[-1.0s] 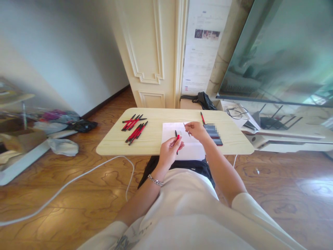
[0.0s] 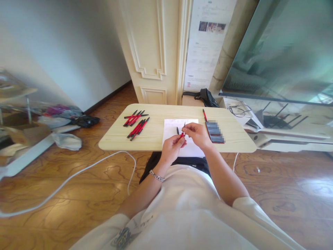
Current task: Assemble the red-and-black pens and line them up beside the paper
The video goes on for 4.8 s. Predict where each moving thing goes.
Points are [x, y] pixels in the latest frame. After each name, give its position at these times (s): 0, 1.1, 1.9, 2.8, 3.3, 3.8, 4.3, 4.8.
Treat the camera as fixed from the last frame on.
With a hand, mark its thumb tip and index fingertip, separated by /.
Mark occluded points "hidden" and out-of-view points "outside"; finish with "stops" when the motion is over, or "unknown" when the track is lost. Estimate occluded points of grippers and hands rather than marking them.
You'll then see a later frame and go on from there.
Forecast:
right hand: [184, 129]/[183, 130] [182, 132]/[182, 133] [184, 126]/[184, 128] [188, 118]/[187, 120] [189, 118]/[187, 120] [187, 120]/[186, 123] [183, 128]/[182, 130] [176, 130]/[179, 130]

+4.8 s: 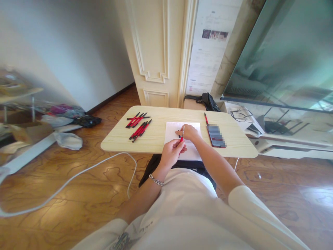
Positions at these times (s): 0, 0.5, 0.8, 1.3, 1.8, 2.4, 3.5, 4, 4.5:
red pen barrel: [181, 142] [182, 142] [183, 142] [183, 142] [183, 142] [185, 149] stops
black pen grip tip: [180, 135] [191, 122] [190, 122] [189, 124] [186, 134] [187, 133] [188, 137] stops
right hand: [177, 132]/[181, 133] [193, 119]/[192, 120] [193, 117]/[192, 118] [191, 119]/[191, 119] [187, 130]/[188, 129] [188, 132]/[185, 130] [190, 130]/[187, 132] stops

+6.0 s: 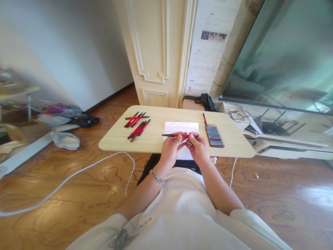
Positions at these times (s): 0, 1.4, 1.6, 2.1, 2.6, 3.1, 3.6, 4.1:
red pen barrel: [185, 135] [211, 132] [210, 129] [186, 123] [184, 123] [183, 124] [187, 121] [204, 121]
black pen grip tip: [169, 135] [199, 143] [199, 140] [175, 125] [173, 127] [173, 128] [175, 126] [193, 131]
left hand: [181, 135]/[183, 134] [182, 145]/[183, 143] [175, 140]/[176, 137] [172, 140]/[173, 138] stops
right hand: [191, 135]/[190, 136] [220, 121]/[213, 129] [218, 117]/[210, 125] [190, 115]/[181, 122] [176, 125]/[176, 128] [176, 127]/[175, 130] [180, 120]/[179, 124] [212, 113]/[202, 121]

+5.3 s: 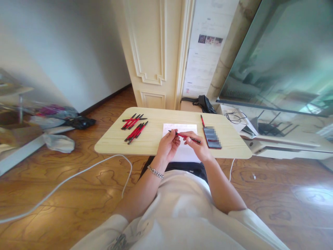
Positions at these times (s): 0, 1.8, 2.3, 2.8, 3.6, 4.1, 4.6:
red pen barrel: [187, 137] hidden [204, 122] stops
black pen grip tip: [173, 132] hidden [202, 117] stops
red pen barrel: hidden hidden hidden [138, 130] [138, 129] [171, 136] [180, 145]
black pen grip tip: hidden hidden hidden hidden hidden [175, 127] [182, 138]
left hand: [175, 130]/[177, 131] [185, 138]/[185, 136] [184, 139]/[183, 137] unknown

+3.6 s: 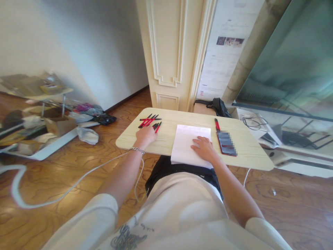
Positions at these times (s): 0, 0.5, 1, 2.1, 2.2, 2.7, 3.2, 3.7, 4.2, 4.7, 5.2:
red pen barrel: [153, 128] [185, 138] [193, 147] [191, 151] [192, 150] [195, 151] [193, 156] stops
black pen grip tip: hidden [188, 129] [195, 140] [193, 140] [193, 140] [195, 135] [195, 141] stops
left hand: [158, 133]/[153, 133] [185, 144]/[179, 148] [193, 153]/[188, 157] [187, 146]/[183, 152] [188, 146]/[183, 152] [197, 142]/[199, 147] [199, 144]/[197, 150] [199, 146]/[199, 149] stops
right hand: [193, 146]/[193, 141] [194, 144]/[194, 140] [201, 148]/[201, 143] [189, 138]/[196, 139] [191, 139]/[196, 139] [197, 135]/[192, 140] [195, 134]/[193, 139] [197, 135]/[195, 137] [196, 136]/[197, 137] [198, 136]/[194, 137] [199, 136]/[194, 137]

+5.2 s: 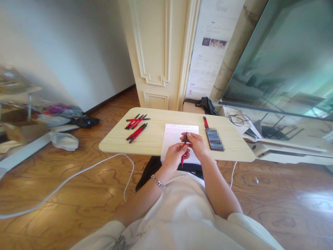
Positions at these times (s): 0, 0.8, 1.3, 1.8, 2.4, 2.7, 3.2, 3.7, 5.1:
black pen grip tip: [186, 138] [186, 136] [188, 132] [179, 134] [177, 137] stops
thin pen refill: hidden hidden [186, 141] [182, 139] [181, 141] [181, 139] [180, 139] [188, 131] [184, 137]
left hand: [190, 146]/[189, 148] [189, 146]/[189, 147] [189, 147]/[188, 145] [185, 147]/[184, 144] [184, 145]/[183, 143] [184, 145]/[183, 144] [184, 145]/[183, 143] [186, 147]/[185, 145] [183, 142]/[188, 151]
right hand: [188, 134]/[183, 135] [186, 137]/[185, 135] [188, 131]/[186, 130] [178, 135]/[180, 133] [181, 136]/[181, 139] [182, 130]/[183, 135] [183, 132]/[183, 137] [188, 127]/[187, 131] [184, 145]/[181, 146]

